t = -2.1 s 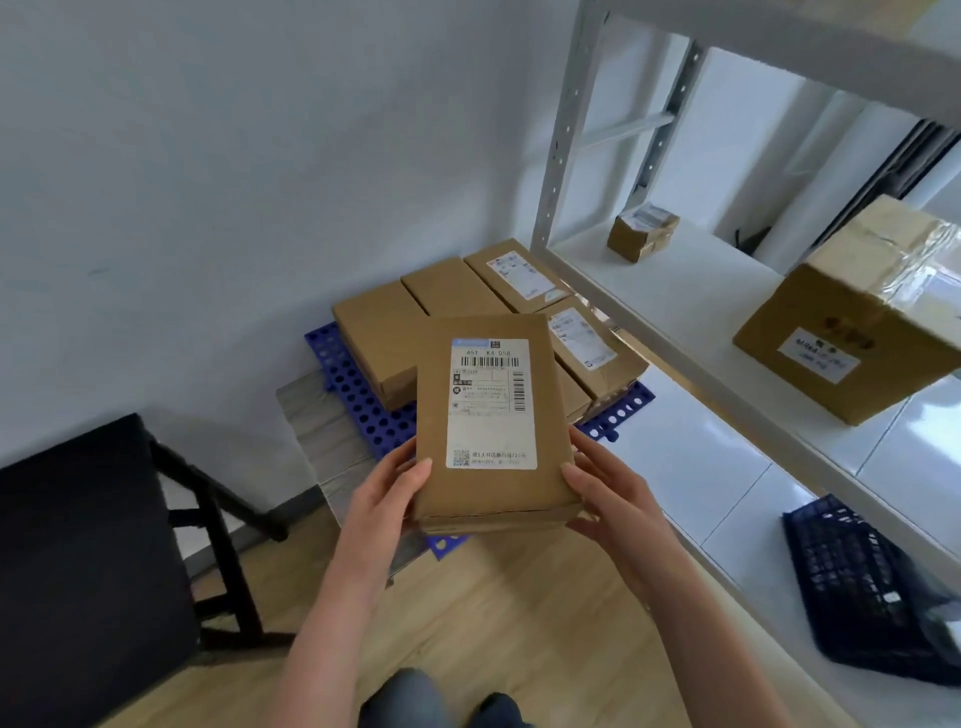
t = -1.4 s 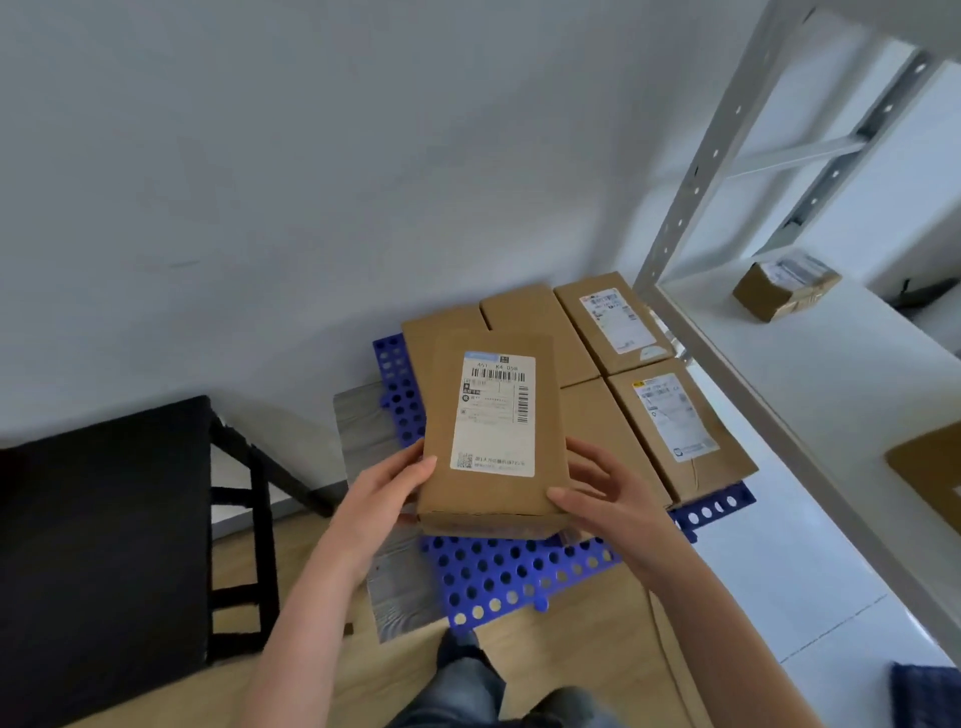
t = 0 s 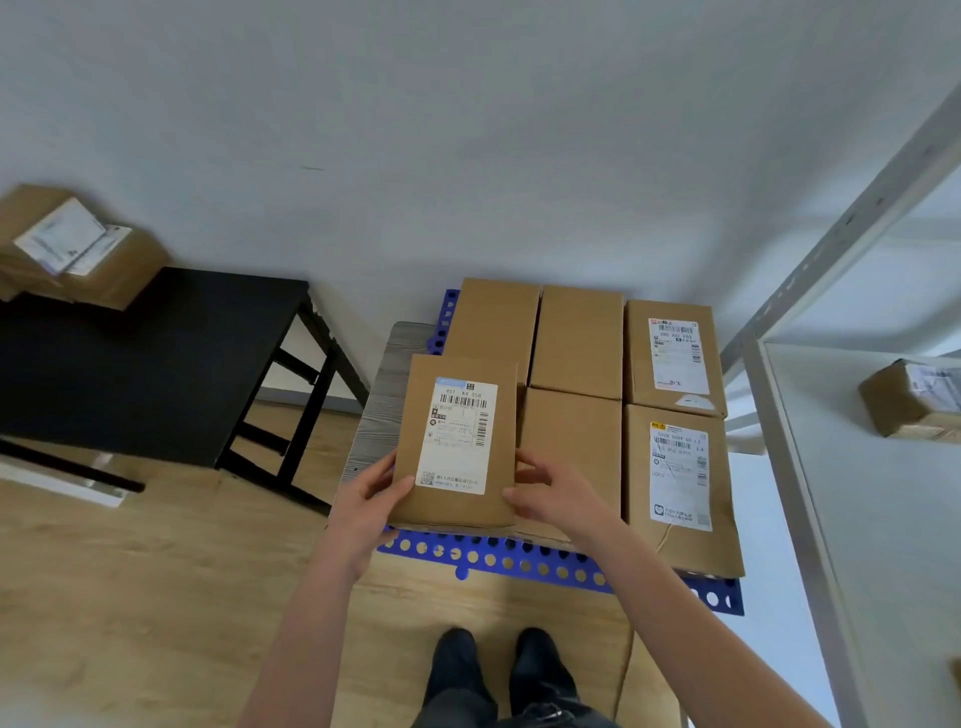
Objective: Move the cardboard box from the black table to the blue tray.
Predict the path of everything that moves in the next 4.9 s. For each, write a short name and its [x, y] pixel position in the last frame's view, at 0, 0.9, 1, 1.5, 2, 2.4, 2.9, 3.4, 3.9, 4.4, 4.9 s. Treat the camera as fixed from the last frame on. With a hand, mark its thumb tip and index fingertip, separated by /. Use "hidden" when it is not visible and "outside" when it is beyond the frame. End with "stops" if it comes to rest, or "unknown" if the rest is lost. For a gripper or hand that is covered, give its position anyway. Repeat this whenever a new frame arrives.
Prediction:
left hand: [411, 478]/[401, 444] [424, 498]/[397, 460] [426, 497]/[396, 451] [436, 487]/[408, 437] [438, 482]/[406, 437] [422, 472]/[421, 452] [337, 513]/[341, 501] [30, 555]/[40, 541] outside outside outside
right hand: [503, 494]/[504, 449] [464, 505]/[485, 476] [488, 492]/[483, 462] [551, 510]/[544, 458] [554, 516]/[545, 458] [547, 480]/[532, 444] [454, 482]/[433, 456] [179, 520]/[165, 493] [46, 517]/[33, 497] [1, 385]/outside outside

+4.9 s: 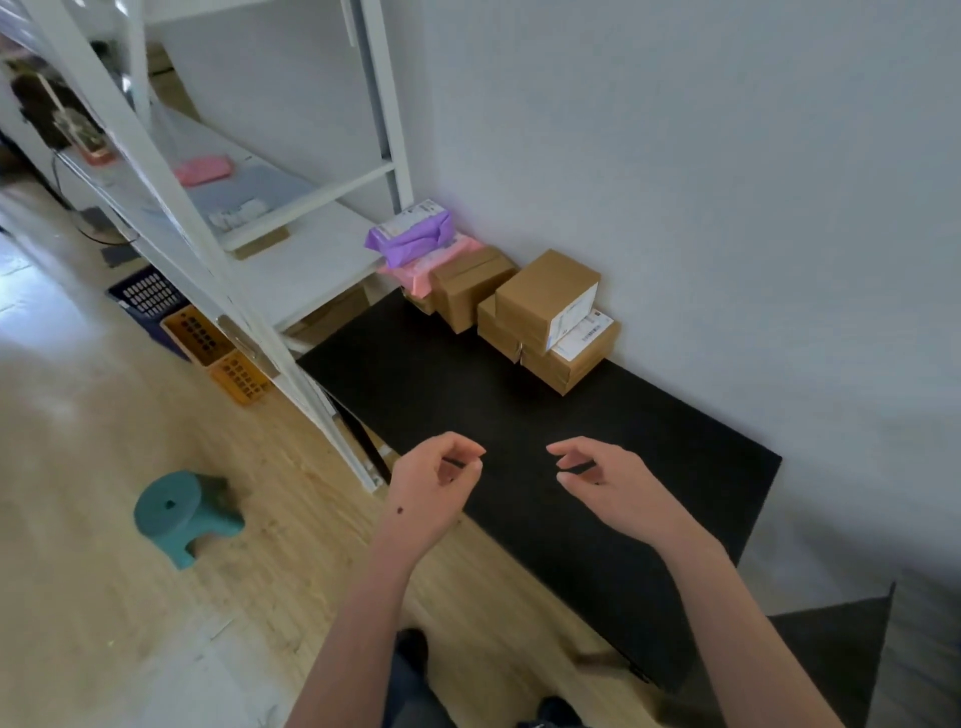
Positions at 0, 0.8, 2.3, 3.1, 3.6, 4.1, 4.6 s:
small cardboard box with blue-marked label: [547, 299] [547, 299] [603, 281] [690, 497] outside outside outside
left hand: [477, 460]/[486, 448] [467, 334]/[465, 304] [548, 273]/[562, 255] [600, 441]/[647, 452] outside outside outside
right hand: [559, 474]/[545, 445] [501, 383]/[511, 353] [582, 290]/[604, 297] [643, 520]/[679, 532] outside outside outside

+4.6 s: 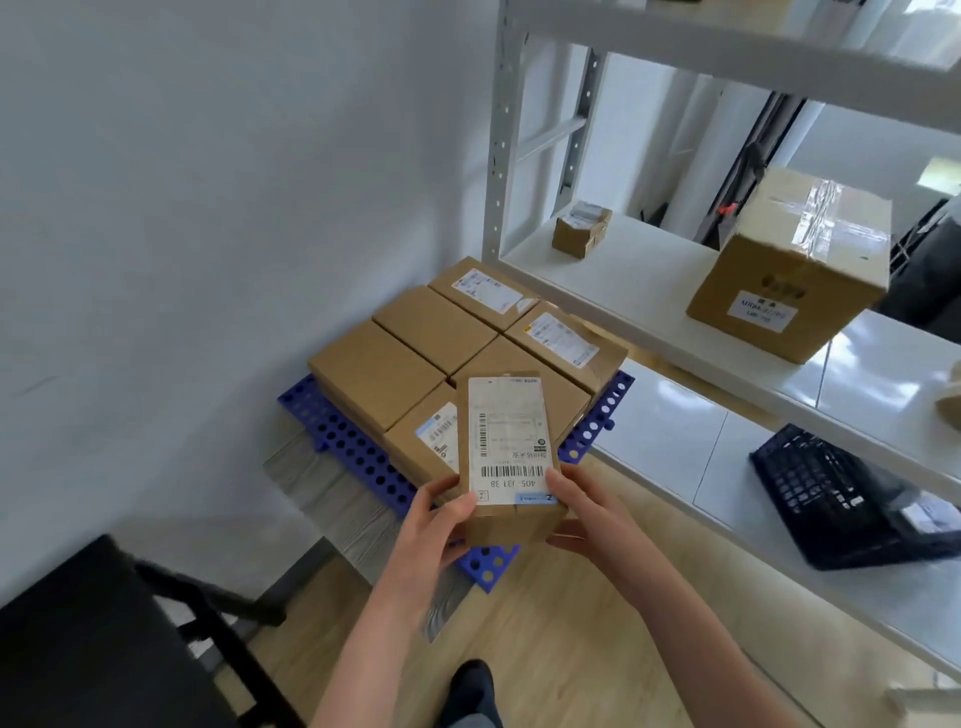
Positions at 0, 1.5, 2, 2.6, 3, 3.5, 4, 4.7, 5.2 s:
small cardboard box with blue-marked label: [508, 453] [561, 298] [495, 274] [476, 287] [471, 294] [464, 289] [464, 289] [464, 289] hidden
left hand: [482, 501]/[472, 479] [588, 307]/[549, 315] [540, 285]/[494, 277] [476, 307]/[469, 287] [474, 319]/[466, 296] [478, 313]/[465, 297] [511, 363]/[514, 344] [477, 610]/[469, 596] outside
right hand: [542, 471]/[534, 463] [600, 300]/[585, 286] [529, 269]/[507, 273] [507, 281]/[485, 284] [499, 290]/[484, 289] [497, 262]/[488, 244] [497, 284]/[478, 274] [478, 500]/[477, 514] outside

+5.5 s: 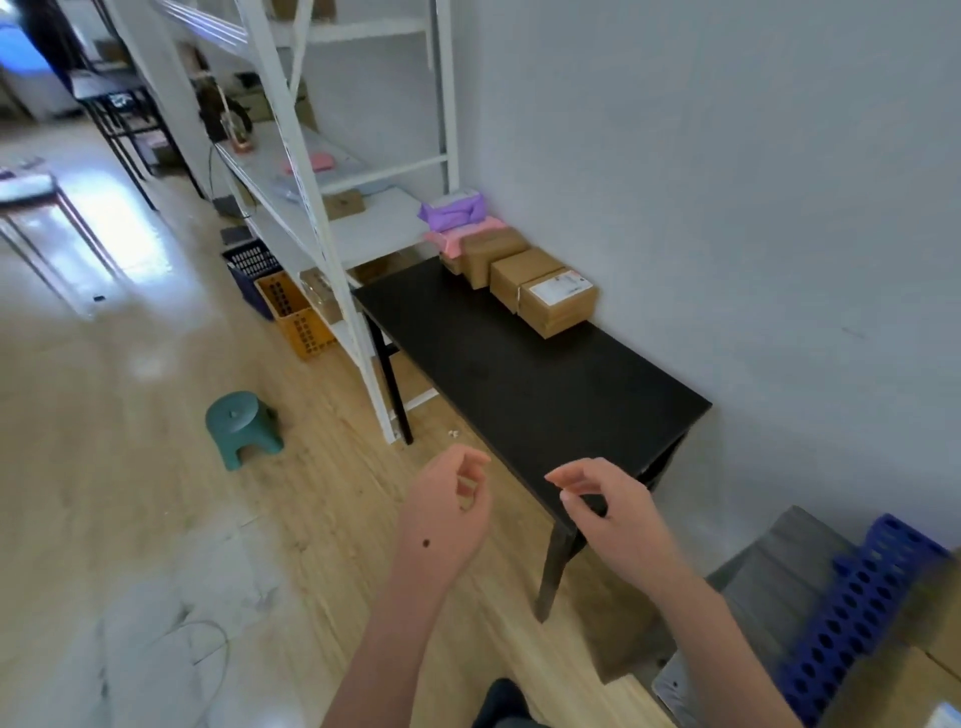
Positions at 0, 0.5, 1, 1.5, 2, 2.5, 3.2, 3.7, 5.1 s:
cardboard box with red-marked label: [559, 300] [559, 300] [559, 300] [559, 300] [559, 300] [558, 301] [541, 335] [544, 331] [583, 238]
left hand: [486, 479]/[491, 464] [465, 364]/[472, 351] [446, 277]/[452, 266] [464, 264]/[471, 256] [509, 274]/[518, 264] [517, 283]/[528, 278] [516, 303]/[515, 304] [514, 298]/[517, 299] [517, 184]/[540, 193]
right hand: [562, 494]/[544, 485] [525, 376]/[514, 363] [494, 299]/[486, 286] [493, 286]/[491, 274] [526, 287]/[538, 279] [528, 289]/[558, 287] [532, 313]/[543, 330] [533, 306]/[544, 320] [538, 204]/[566, 210]

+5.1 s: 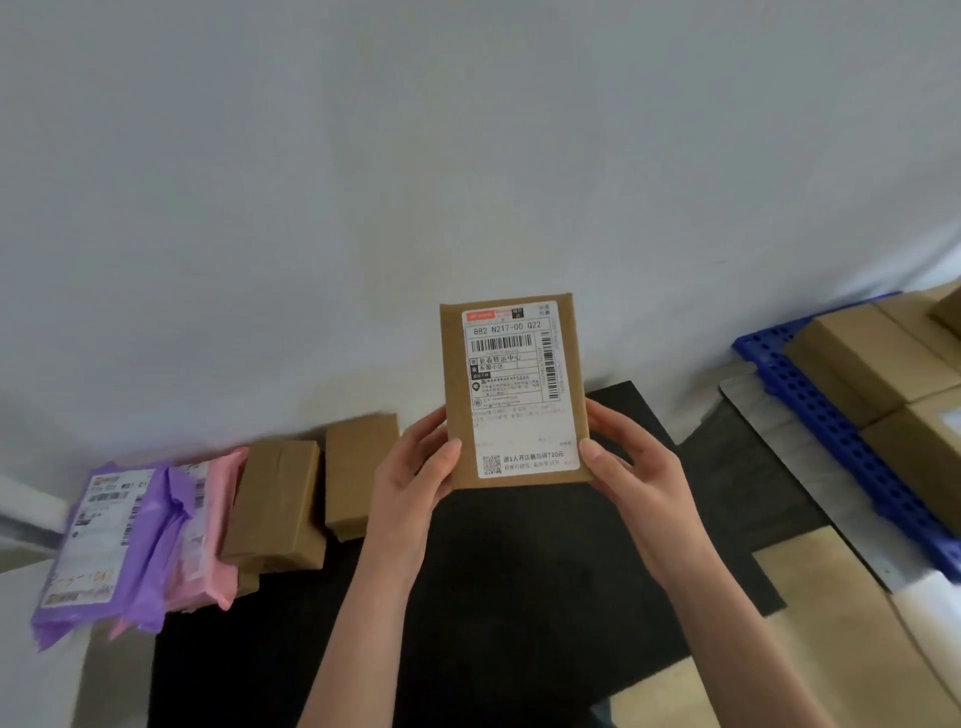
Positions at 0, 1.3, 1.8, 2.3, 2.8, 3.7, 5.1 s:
cardboard box with red-marked label: [515, 390] outside outside outside outside outside outside
left hand: [467, 450]/[458, 410] outside outside outside outside outside outside
right hand: [574, 448]/[576, 405] outside outside outside outside outside outside

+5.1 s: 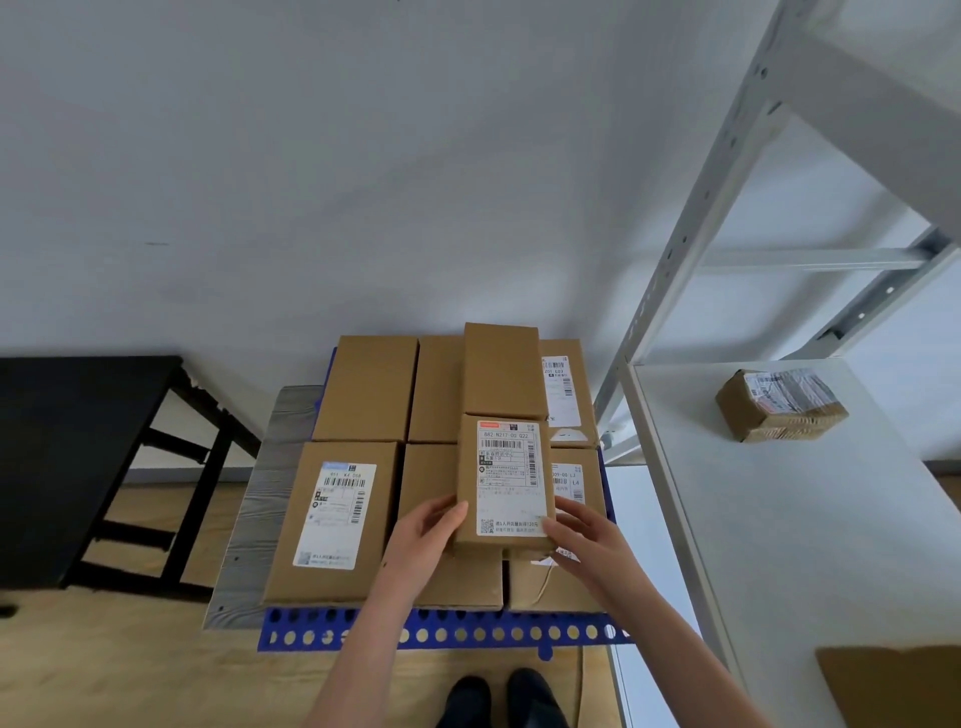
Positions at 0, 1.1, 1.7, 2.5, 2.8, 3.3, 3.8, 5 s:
left hand: [466, 503]/[459, 494] [375, 565]/[370, 548] [57, 691]/[58, 674] outside outside outside outside outside
right hand: [539, 524]/[543, 499] [459, 496]/[444, 476] [231, 601]/[205, 586] outside outside outside outside outside

